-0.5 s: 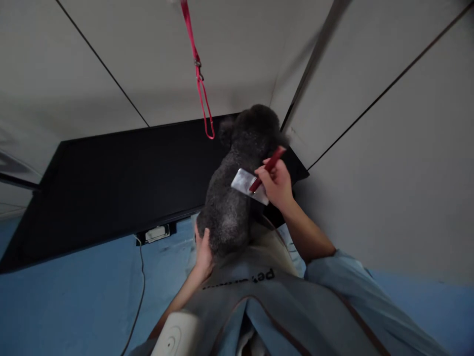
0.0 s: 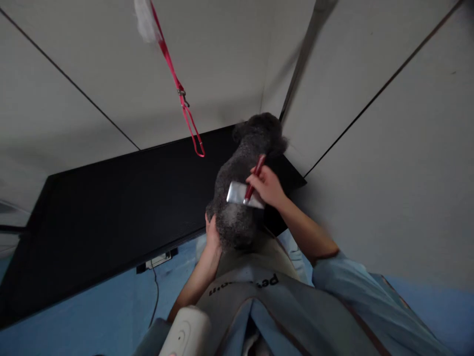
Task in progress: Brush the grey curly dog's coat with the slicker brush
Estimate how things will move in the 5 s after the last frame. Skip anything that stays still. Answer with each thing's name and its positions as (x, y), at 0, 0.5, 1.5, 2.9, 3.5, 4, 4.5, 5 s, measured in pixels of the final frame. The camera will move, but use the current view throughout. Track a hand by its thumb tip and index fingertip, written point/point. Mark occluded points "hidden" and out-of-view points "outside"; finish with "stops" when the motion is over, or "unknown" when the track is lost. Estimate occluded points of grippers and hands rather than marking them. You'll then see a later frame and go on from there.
slicker brush with red handle: (249, 192) (231, 204) (247, 160) (218, 181) (211, 184) (205, 150) (229, 149) (230, 190)
grey curly dog: (237, 180) (240, 163) hidden (232, 149) (233, 154) (231, 171) (228, 166) (234, 155)
right hand: (251, 182)/(253, 176) (233, 179)/(233, 173) (239, 160)/(242, 153) (211, 159)/(214, 158) (200, 163)/(205, 160) (200, 149)/(204, 145) (222, 154)/(223, 148) (229, 180)/(231, 171)

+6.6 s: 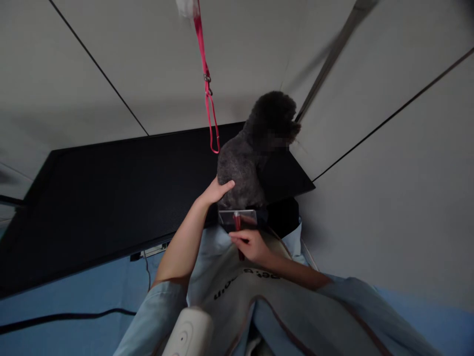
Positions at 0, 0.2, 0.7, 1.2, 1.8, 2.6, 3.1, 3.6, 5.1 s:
slicker brush with red handle: (238, 222) (232, 230) (236, 225) (234, 226) (235, 205) (240, 226) (243, 207) (244, 212) (256, 211)
grey curly dog: (248, 153) (248, 152) (248, 150) (250, 153) (249, 151) (247, 152) (246, 150) (244, 156) (259, 143)
left hand: (234, 181)/(231, 170) (235, 180)/(233, 170) (236, 182)/(236, 170) (238, 178)/(239, 171) (235, 170)/(240, 178) (231, 172)/(235, 172) (220, 167)/(230, 170) (223, 167)/(227, 169) (247, 170)/(259, 182)
right hand: (233, 238)/(227, 235) (232, 246)/(225, 244) (228, 248)/(222, 244) (226, 242)/(220, 238) (221, 232)/(215, 226) (239, 242)/(235, 244) (245, 234)/(239, 236) (244, 236)/(238, 235) (248, 229)/(242, 227)

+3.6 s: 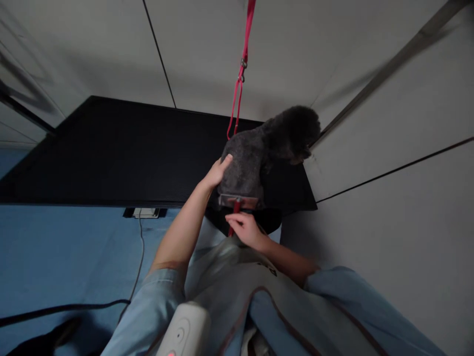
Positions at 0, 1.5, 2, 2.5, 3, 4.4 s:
slicker brush with red handle: (237, 205) (250, 209) (257, 206) (250, 211) (274, 193) (244, 227)
grey curly dog: (256, 150) (275, 144) (279, 148) (282, 151) (281, 142) (279, 153)
left hand: (231, 154)/(235, 158) (254, 166)/(262, 182) (263, 172)/(263, 180) (273, 177)/(271, 180) (270, 181)/(270, 182) (253, 169)/(254, 175)
right hand: (229, 227)/(224, 224) (235, 223)/(230, 219) (239, 215)/(235, 210) (241, 212)/(236, 208) (249, 203)/(246, 197) (244, 232)/(239, 231)

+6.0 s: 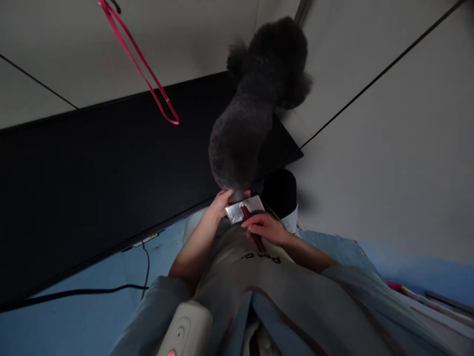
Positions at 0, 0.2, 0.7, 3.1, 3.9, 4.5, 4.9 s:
slicker brush with red handle: (246, 213) (234, 234) (239, 201) (247, 211) (312, 240) (255, 216) (252, 229)
grey curly dog: (252, 109) (248, 107) (245, 104) (244, 112) (246, 109) (247, 107) (257, 120)
left hand: (235, 188)/(242, 189) (231, 187)/(239, 189) (229, 189)/(239, 190) (240, 189)/(245, 196) (236, 183)/(246, 187) (245, 188)/(256, 196) (245, 190)/(258, 193)
right hand: (246, 231)/(240, 231) (242, 241)/(235, 243) (238, 225)/(234, 226) (242, 236)/(234, 232) (265, 269)/(255, 254) (252, 238)/(244, 233) (252, 250)/(243, 248)

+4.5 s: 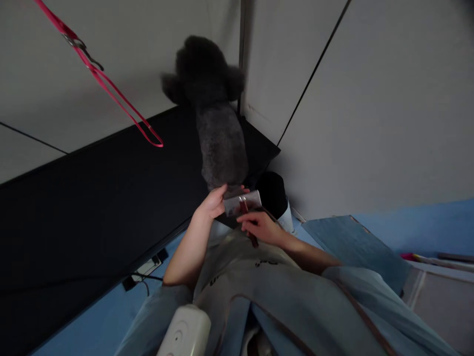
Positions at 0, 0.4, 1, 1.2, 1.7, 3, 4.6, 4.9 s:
slicker brush with red handle: (244, 206) (245, 218) (250, 175) (248, 179) (226, 231) (229, 208) (221, 219) (226, 228)
grey curly dog: (216, 117) (227, 126) (227, 127) (225, 127) (228, 125) (222, 120) stops
left hand: (230, 184)/(242, 189) (232, 186)/(244, 186) (224, 189)/(229, 187) (225, 191)/(231, 188) (219, 193)/(225, 187) (223, 192)/(222, 193) (211, 197)/(223, 190) (211, 197)/(222, 190)
right hand: (245, 225)/(238, 223) (248, 237)/(241, 238) (236, 190)/(232, 192) (234, 205)/(235, 187) (232, 234)/(224, 236) (236, 223)/(228, 226) (230, 227)/(224, 234) (229, 232)/(223, 241)

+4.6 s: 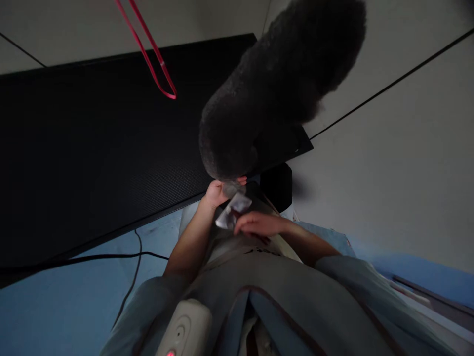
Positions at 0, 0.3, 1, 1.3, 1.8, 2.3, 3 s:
slicker brush with red handle: (234, 213) (237, 224) (234, 199) (236, 203) (242, 205) (242, 196) (243, 201)
grey curly dog: (267, 89) (269, 90) (269, 85) (271, 84) (263, 103) (265, 93) (265, 91)
right hand: (243, 225)/(234, 230) (240, 230)/(232, 237) (241, 218)/(231, 223) (241, 219)/(230, 222) (242, 223)/(232, 224) (238, 224)/(228, 227) (247, 219)/(238, 221)

